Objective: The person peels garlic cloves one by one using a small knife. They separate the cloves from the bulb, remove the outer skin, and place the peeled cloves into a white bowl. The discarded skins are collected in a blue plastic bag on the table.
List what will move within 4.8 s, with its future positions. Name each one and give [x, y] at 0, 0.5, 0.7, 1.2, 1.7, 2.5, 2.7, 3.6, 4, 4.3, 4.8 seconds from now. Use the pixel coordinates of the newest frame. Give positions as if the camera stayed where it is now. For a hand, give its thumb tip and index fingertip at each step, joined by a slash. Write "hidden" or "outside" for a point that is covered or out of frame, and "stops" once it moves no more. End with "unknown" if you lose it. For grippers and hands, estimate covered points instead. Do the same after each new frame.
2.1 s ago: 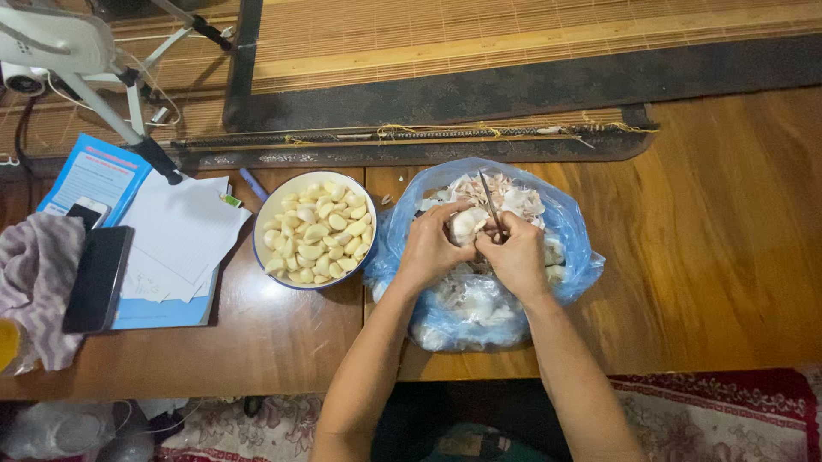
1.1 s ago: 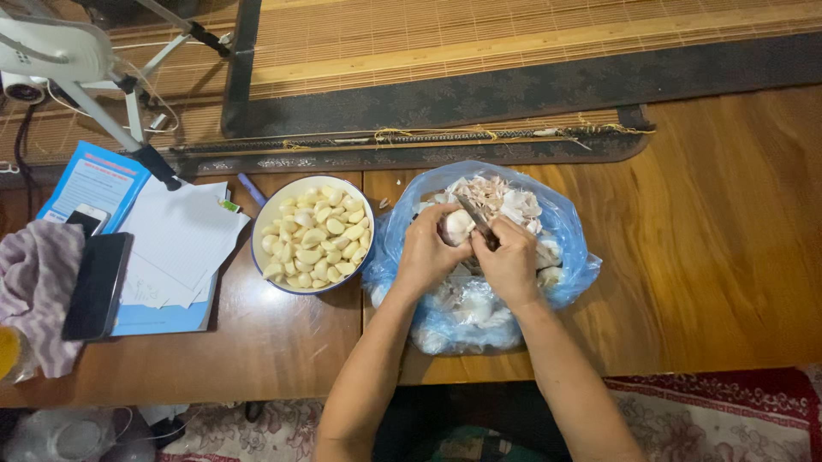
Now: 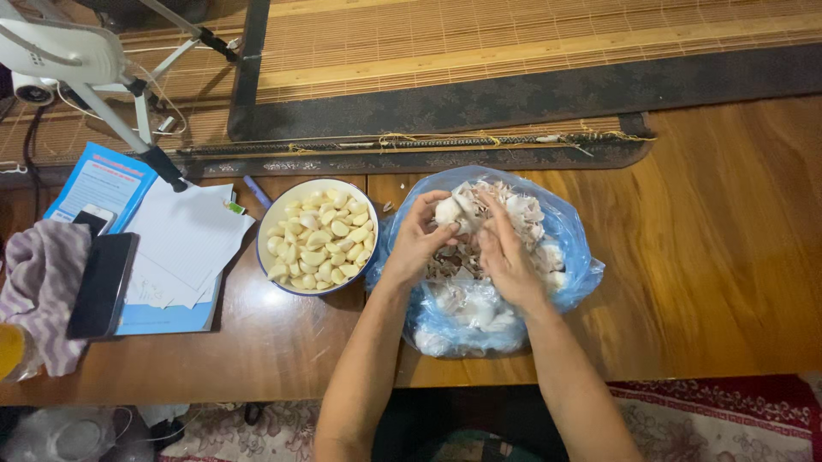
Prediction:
white garlic bulb: [451, 214] [449, 210] [444, 211] [451, 214] [453, 217] [459, 213] [469, 219] [457, 213] [467, 216] [455, 214] [458, 221]
small knife: [473, 216] [458, 221] [450, 224] [456, 221] [466, 226] [491, 210] [500, 196] [480, 220] [478, 222] [475, 223] hidden
left hand: [457, 227]/[448, 195] [450, 221]/[445, 193] [451, 215]/[444, 194] [439, 211]/[444, 189] [456, 224]/[448, 190] [460, 225]/[449, 198] [465, 233]/[463, 201] [457, 227]/[456, 191] [461, 230]/[463, 193] [459, 230]/[452, 196] [451, 237]/[453, 204]
right hand: [483, 233]/[482, 197] [471, 238]/[467, 198] [465, 243]/[459, 206] [466, 238]/[462, 201] [469, 232]/[469, 201] [489, 218]/[486, 197] [505, 213]/[501, 195] [478, 235]/[475, 195] [494, 223]/[487, 201] [478, 239]/[475, 200] [488, 232]/[473, 209]

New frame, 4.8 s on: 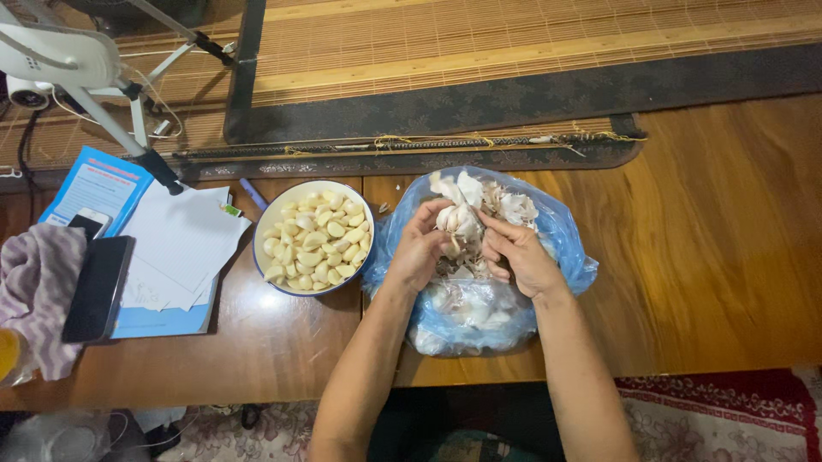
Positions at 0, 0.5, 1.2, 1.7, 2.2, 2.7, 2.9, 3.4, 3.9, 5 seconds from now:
small knife: hidden hidden hidden [498, 215] [469, 216] [488, 217] [472, 230] [467, 216] [464, 217] [471, 212]
left hand: [450, 237]/[452, 204] [442, 234]/[452, 200] [472, 234]/[462, 208] [464, 229]/[445, 197] [463, 230]/[453, 192] [469, 238]/[454, 194] [467, 236]/[455, 194] [464, 235]/[452, 191] [466, 231]/[451, 194] [471, 232]/[456, 197]
right hand: [487, 232]/[472, 209] [498, 226]/[487, 198] [485, 229]/[476, 224] [486, 234]/[505, 193] [481, 240]/[476, 206] [491, 230]/[486, 202] [478, 242]/[475, 203] [478, 238]/[469, 207] [476, 235]/[468, 205] [481, 232]/[477, 200]

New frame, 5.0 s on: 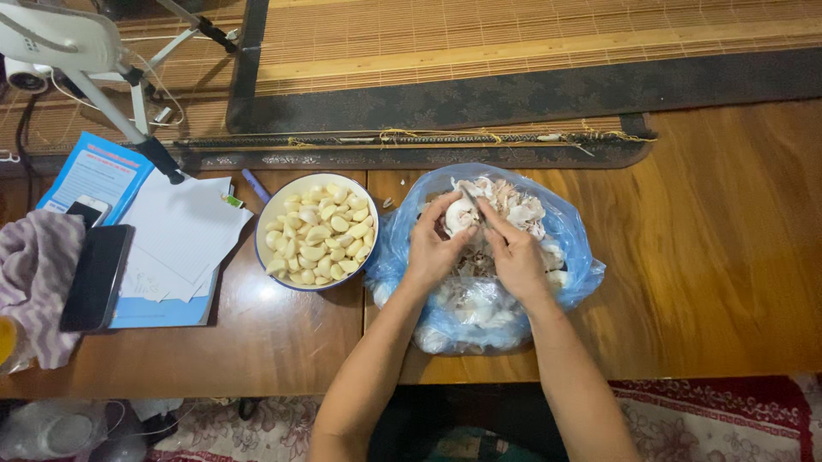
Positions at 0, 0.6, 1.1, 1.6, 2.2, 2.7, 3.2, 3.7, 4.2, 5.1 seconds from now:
small knife: [477, 210] [475, 219] [491, 220] [479, 228] [470, 221] [486, 207] [483, 215] [481, 226] [478, 224] [471, 222]
left hand: [475, 231]/[460, 195] [468, 230]/[460, 188] [467, 237]/[464, 194] [455, 228]/[464, 187] [464, 229]/[459, 188] [465, 234]/[463, 196] [464, 236]/[463, 188] [473, 233]/[465, 187] [475, 235]/[457, 194] [470, 230]/[451, 198]
right hand: [486, 231]/[482, 198] [481, 241]/[486, 201] [498, 235]/[490, 208] [481, 246]/[479, 201] [483, 247]/[476, 210] [491, 230]/[487, 202] [487, 237]/[480, 203] [482, 238]/[476, 213] [509, 223]/[498, 219] [478, 239]/[474, 208]

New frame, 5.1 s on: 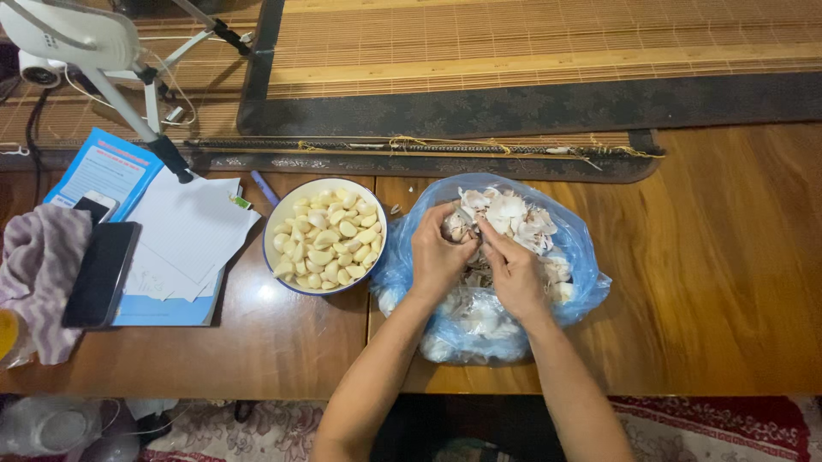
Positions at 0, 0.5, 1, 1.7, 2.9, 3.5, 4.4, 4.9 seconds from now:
small knife: [477, 228] [502, 219] [486, 225] [486, 229] [494, 217] [479, 228] [489, 224] [488, 215]
right hand: [483, 246]/[479, 215] [506, 234]/[500, 213] [488, 242]/[485, 208] [485, 247]/[484, 210] [499, 235]/[493, 209] [492, 244]/[484, 209] [495, 242]/[491, 205] [497, 237]/[489, 211]

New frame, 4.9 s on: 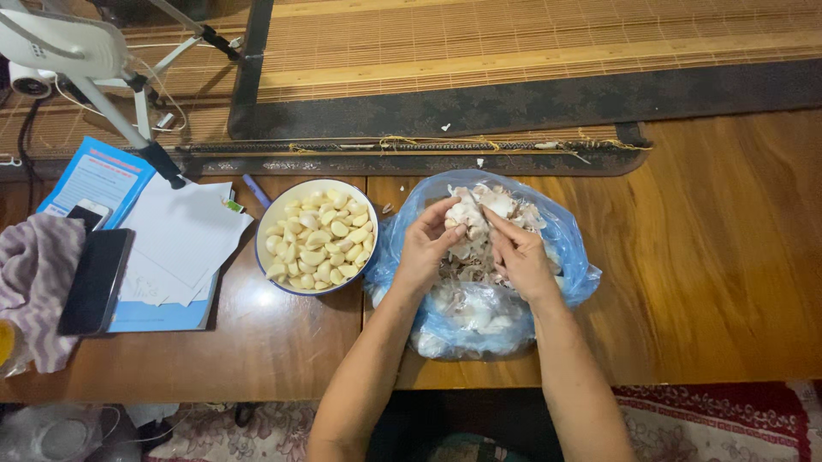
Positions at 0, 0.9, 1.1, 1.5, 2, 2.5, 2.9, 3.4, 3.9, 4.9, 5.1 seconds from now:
small knife: [482, 213] [495, 216] [494, 218] [476, 229] [489, 219] [479, 218] [470, 217] [480, 225] [474, 211] [475, 213] [493, 218]
right hand: [491, 234]/[483, 209] [497, 227]/[491, 205] [491, 238]/[489, 200] [488, 245]/[478, 210] [494, 231]/[484, 212] [502, 233]/[502, 203] [480, 242]/[472, 209] [482, 241]/[477, 206] [486, 238]/[480, 210] [488, 241]/[479, 214] [492, 232]/[486, 210]

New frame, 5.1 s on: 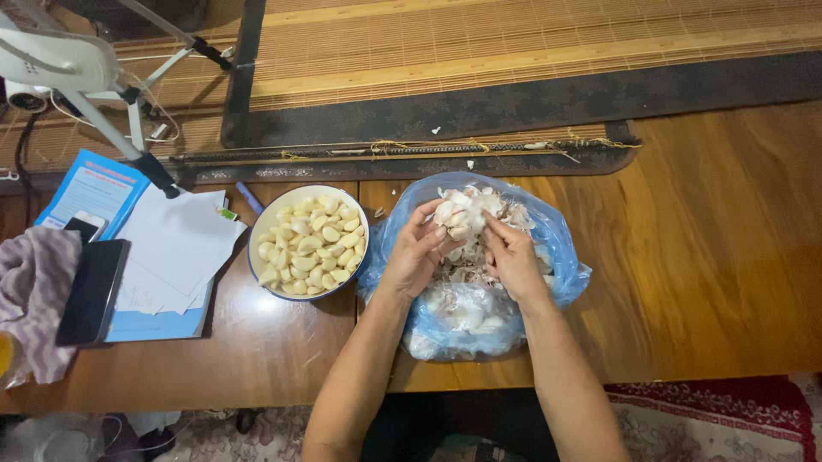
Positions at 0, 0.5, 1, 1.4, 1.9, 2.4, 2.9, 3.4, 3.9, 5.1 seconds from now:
white garlic bulb: [453, 218] [445, 222] [446, 224] [446, 216] [437, 222] [429, 227] [438, 233] [440, 220] [465, 222] [499, 219]
small knife: [485, 218] [464, 230] [464, 227] [492, 224] [447, 225] [479, 222] [450, 239] hidden hidden [512, 202]
left hand: [443, 230]/[444, 201] [447, 227]/[446, 195] [462, 236]/[451, 203] [429, 215]/[445, 195] [436, 220]/[439, 209] [408, 206]/[442, 221] [423, 207]/[442, 222] [425, 208]/[444, 214] [453, 212]/[461, 219] [463, 144]/[463, 141]
right hand: [485, 233]/[479, 211] [471, 245]/[459, 212] [472, 248]/[465, 222] [486, 238]/[489, 208] [465, 249]/[455, 222] [481, 235]/[474, 239] [456, 252]/[442, 222] [490, 242]/[490, 204] [474, 242]/[479, 212] [488, 222]/[488, 224]

